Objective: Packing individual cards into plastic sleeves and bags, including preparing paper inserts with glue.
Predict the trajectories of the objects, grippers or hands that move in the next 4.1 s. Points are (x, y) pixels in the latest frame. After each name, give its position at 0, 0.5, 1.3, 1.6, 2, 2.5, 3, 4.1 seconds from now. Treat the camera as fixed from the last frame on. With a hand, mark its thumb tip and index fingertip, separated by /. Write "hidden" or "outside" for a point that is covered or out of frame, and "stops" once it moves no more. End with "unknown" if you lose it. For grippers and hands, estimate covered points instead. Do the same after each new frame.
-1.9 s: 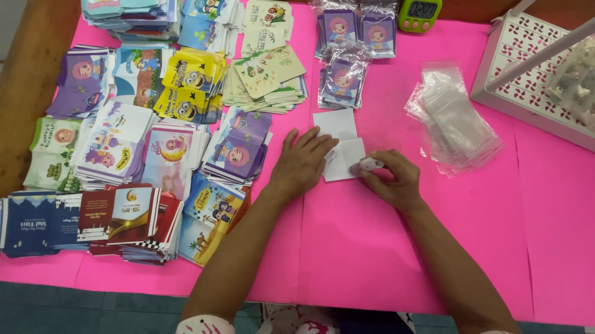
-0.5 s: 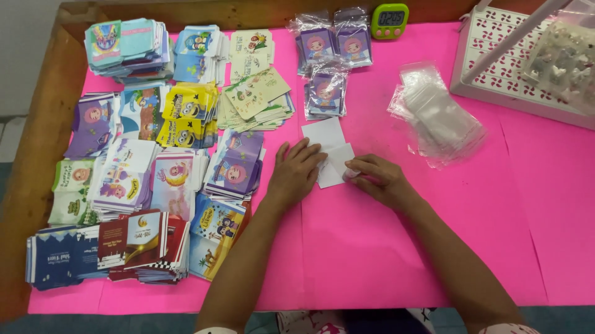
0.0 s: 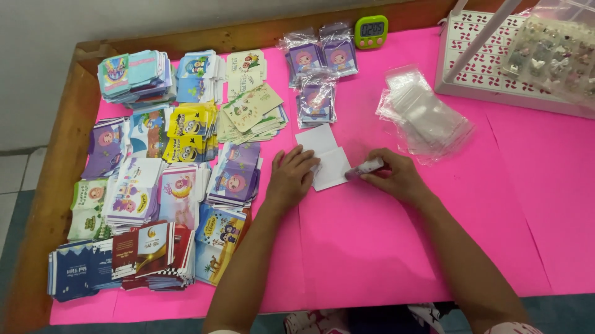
purple paper envelope with white inside: (324, 159) (324, 156) (323, 150) stops
purple glue stick: (365, 168) (377, 151) stops
left hand: (309, 171)/(319, 160) (323, 176)/(325, 166) (337, 179)/(328, 178) (335, 176)/(329, 173) (332, 176)/(327, 167) (329, 181)/(331, 168) (323, 176)/(338, 174) (329, 175)/(343, 165)
right hand: (364, 177)/(368, 157) (369, 158)/(374, 146) (344, 178)/(343, 173) (343, 171)/(341, 169) (343, 175)/(341, 176) (349, 186)/(338, 177) (350, 183)/(342, 180) (343, 186)/(339, 178)

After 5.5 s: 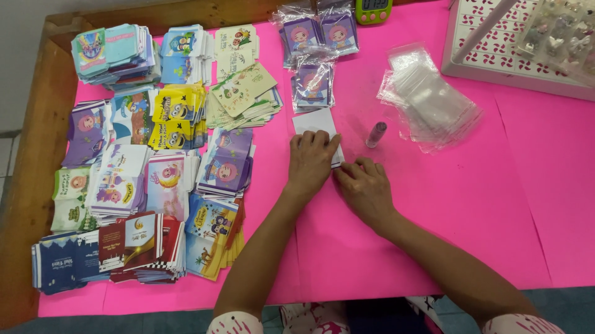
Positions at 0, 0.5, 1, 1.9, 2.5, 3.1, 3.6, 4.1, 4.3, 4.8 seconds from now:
purple paper envelope with white inside: (317, 132) (323, 139) (325, 139) (324, 139) (325, 137) (326, 138) (327, 145) stops
left hand: (326, 149)/(337, 139) (297, 139)/(297, 114) (301, 136)/(304, 113) (308, 126)/(300, 114) (302, 121)/(300, 118) (310, 125)/(303, 120) (307, 138)/(312, 127) (311, 150)/(317, 150) stops
right hand: (342, 177)/(336, 172) (342, 177)/(336, 172) (316, 198)/(315, 167) (316, 195)/(318, 168) (315, 188)/(317, 159) (314, 187)/(322, 163) (319, 189)/(333, 158) (333, 178)/(343, 156) stops

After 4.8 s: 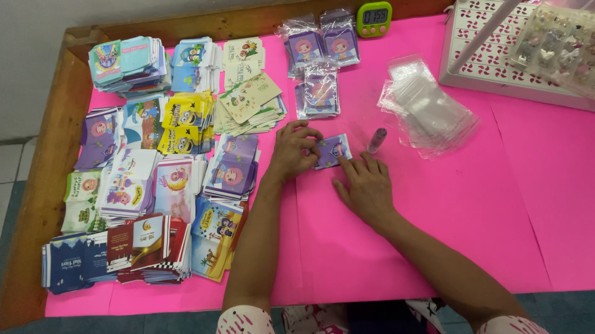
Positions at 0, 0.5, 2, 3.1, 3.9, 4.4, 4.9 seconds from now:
purple glue stick: (377, 140) (377, 140) (377, 140) (377, 140) (371, 136) (352, 99) (350, 100)
left hand: (313, 155)/(317, 156) (315, 153)/(318, 155) (334, 148)/(342, 137) (308, 147)/(310, 143) (315, 146)/(307, 141) (326, 148)/(311, 139) (319, 148)/(316, 140)
right hand: (335, 180)/(341, 160) (334, 178)/(341, 164) (330, 182)/(339, 162) (328, 181)/(338, 162) (364, 147)/(373, 132) (345, 114)/(357, 103) (356, 129)/(362, 115)

